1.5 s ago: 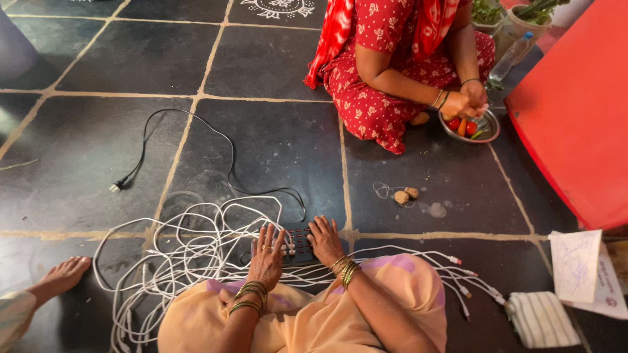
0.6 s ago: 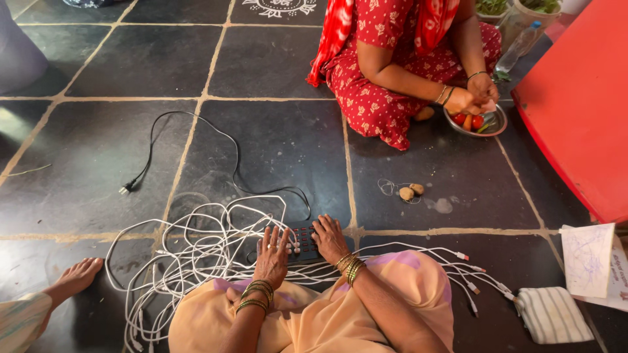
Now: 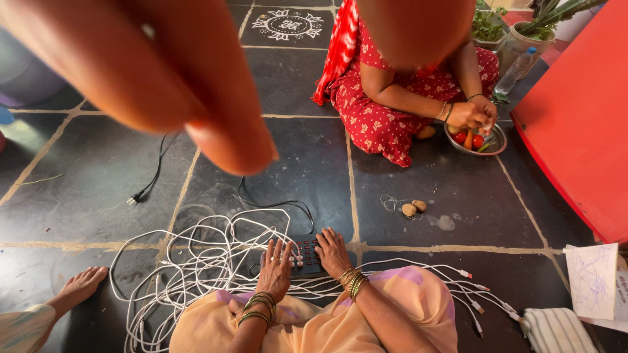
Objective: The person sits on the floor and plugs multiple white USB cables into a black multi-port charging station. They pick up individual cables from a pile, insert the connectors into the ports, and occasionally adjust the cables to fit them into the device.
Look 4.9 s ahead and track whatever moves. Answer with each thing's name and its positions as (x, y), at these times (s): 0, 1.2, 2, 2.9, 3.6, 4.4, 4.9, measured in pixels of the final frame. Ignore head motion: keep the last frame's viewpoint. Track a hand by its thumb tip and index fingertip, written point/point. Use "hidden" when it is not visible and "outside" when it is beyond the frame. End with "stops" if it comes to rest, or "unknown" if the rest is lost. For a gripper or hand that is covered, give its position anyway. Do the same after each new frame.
left hand: (289, 262)/(289, 241) (289, 262)/(288, 241) (292, 259)/(283, 239) (282, 262)/(280, 255) (300, 270)/(292, 271) (300, 271)/(272, 263) (303, 277)/(274, 268)
right hand: (317, 248)/(318, 234) (316, 249)/(317, 234) (320, 248)/(321, 234) (323, 249)/(323, 238) (317, 261)/(319, 257) (308, 264)/(310, 262) (307, 266)/(310, 265)

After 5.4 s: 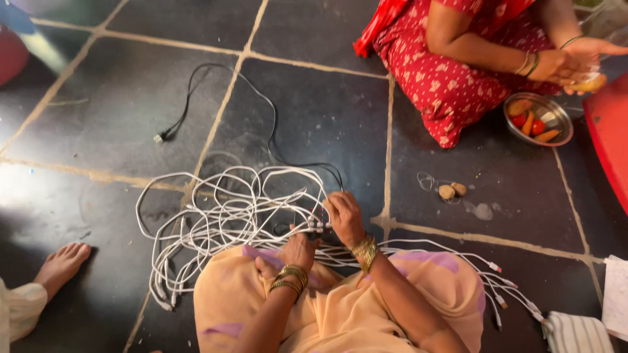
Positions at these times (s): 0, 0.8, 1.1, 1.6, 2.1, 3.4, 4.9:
white USB cable: (267, 204) (264, 205) (315, 201) (341, 244) (334, 236) hidden hidden
left hand: (320, 239)/(289, 222) (232, 197)/(240, 196) (192, 181)/(199, 178) (118, 197)/(91, 191) (140, 206)/(129, 202) (289, 232)/(292, 220) (318, 237)/(310, 232)
right hand: (327, 198)/(329, 195) (423, 248)/(421, 243) (520, 233)/(519, 231) (544, 254)/(548, 252) (525, 263)/(533, 270) (327, 244)/(327, 240) (316, 210)/(319, 209)

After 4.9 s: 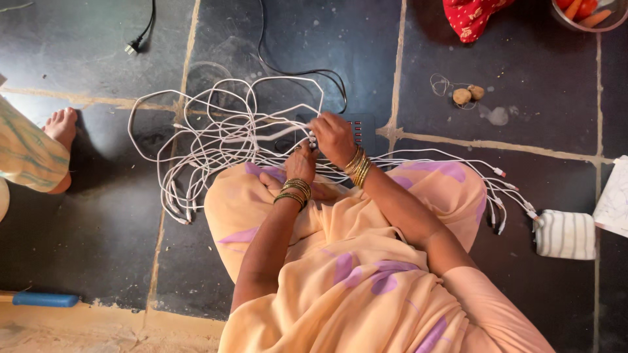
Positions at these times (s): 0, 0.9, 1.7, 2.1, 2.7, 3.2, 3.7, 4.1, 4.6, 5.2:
white USB cable: (250, 137) (276, 141) (335, 159) (339, 156) hidden hidden hidden hidden hidden hidden
white USB cable: hidden hidden hidden hidden hidden (241, 126) (238, 128) (235, 128) (237, 132) (261, 137)
left hand: (316, 154)/(308, 149) (176, 150)/(181, 136) (166, 137)/(178, 136) (182, 163)/(188, 162) (290, 140)/(291, 136) (308, 148)/(296, 134) (316, 146)/(288, 130) (315, 145)/(295, 136) (315, 147)/(295, 144) (262, 145)/(261, 128)
right hand: (312, 128)/(316, 127) (441, 140)/(442, 138) (524, 159)/(526, 159) (529, 189)/(551, 192) (405, 120)/(402, 119) (335, 136)/(335, 127) (326, 133)/(330, 133) (325, 132)/(331, 132) (335, 119)/(335, 121) (376, 163)/(373, 163)

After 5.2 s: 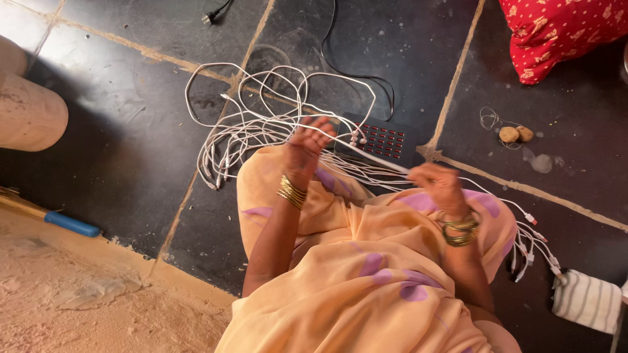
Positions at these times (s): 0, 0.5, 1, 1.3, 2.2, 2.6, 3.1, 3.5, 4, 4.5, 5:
white USB cable: (306, 126) (367, 136) (369, 161) (372, 160) hidden hidden hidden hidden hidden hidden hidden
white USB cable: hidden hidden hidden hidden (285, 113) (279, 113) (278, 115) (284, 118) (292, 129) (287, 118) (330, 127)
left hand: (308, 133)/(310, 117) (167, 86)/(170, 86) (201, 108)/(199, 95) (219, 135)/(217, 133) (348, 153)/(341, 153) (355, 153)/(338, 154) (352, 151)/(337, 153) (351, 153)/(338, 153) (346, 155)/(341, 155) (239, 113)/(244, 109) (183, 89)/(198, 82)
right hand: (413, 176)/(411, 175) (551, 188)/(552, 184) (553, 207)/(552, 209) (558, 227)/(567, 220) (386, 146)/(384, 142) (356, 142)/(359, 140) (354, 140)/(359, 142) (356, 133)/(356, 131) (372, 160)/(372, 157) (409, 155)/(406, 159) (554, 198)/(548, 202)

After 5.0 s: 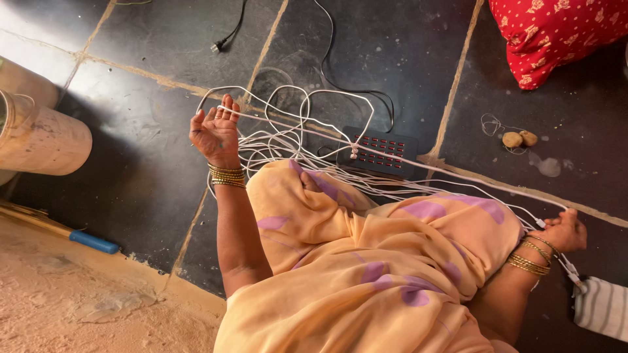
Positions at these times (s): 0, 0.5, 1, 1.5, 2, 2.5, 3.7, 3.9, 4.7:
white USB cable: (339, 140) (347, 156) (366, 177) (357, 176) hidden hidden hidden hidden hidden
white USB cable: (221, 87) (221, 87) (221, 87) (221, 87) (221, 87) (234, 87) (237, 88) (238, 92) (264, 132)
left hand: (201, 111)/(215, 104) (196, 102)/(184, 85) (225, 167)/(225, 161) (236, 155)/(234, 149) (349, 167)/(348, 157) (362, 166)/(344, 149) (354, 164)/(351, 162) (365, 171)/(349, 167) (225, 126)/(225, 111)
right hand: (574, 205)/(568, 210) (604, 231)/(600, 240) (603, 232)/(611, 242) (577, 198)/(584, 198) (416, 166)/(417, 167) (362, 158)/(365, 155) (357, 143)/(363, 144) (361, 140)/(364, 138) (470, 175)/(466, 172)

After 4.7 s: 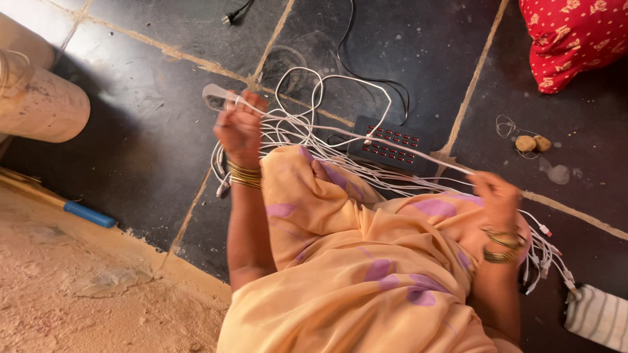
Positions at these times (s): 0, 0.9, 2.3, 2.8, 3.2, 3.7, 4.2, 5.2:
white USB cable: (275, 117) (381, 173) hidden hidden hidden hidden hidden hidden
white USB cable: (299, 68) (299, 68) (306, 70) (307, 69) (311, 70) (310, 71) (300, 80) (326, 111)
left hand: (233, 107)/(234, 91) (223, 127)/(226, 122) (370, 158)/(354, 151) (370, 158)/(357, 154) (369, 159)/(354, 152) (357, 158)/(353, 130) (283, 128)/(281, 102) (187, 62)/(198, 32)
right hand: (476, 178)/(473, 175) (590, 244)/(594, 239) (371, 146)/(372, 142) (372, 142)/(375, 145) (369, 109)/(373, 109) (404, 183)/(404, 177) (425, 191)/(425, 191) (563, 199)/(569, 197)

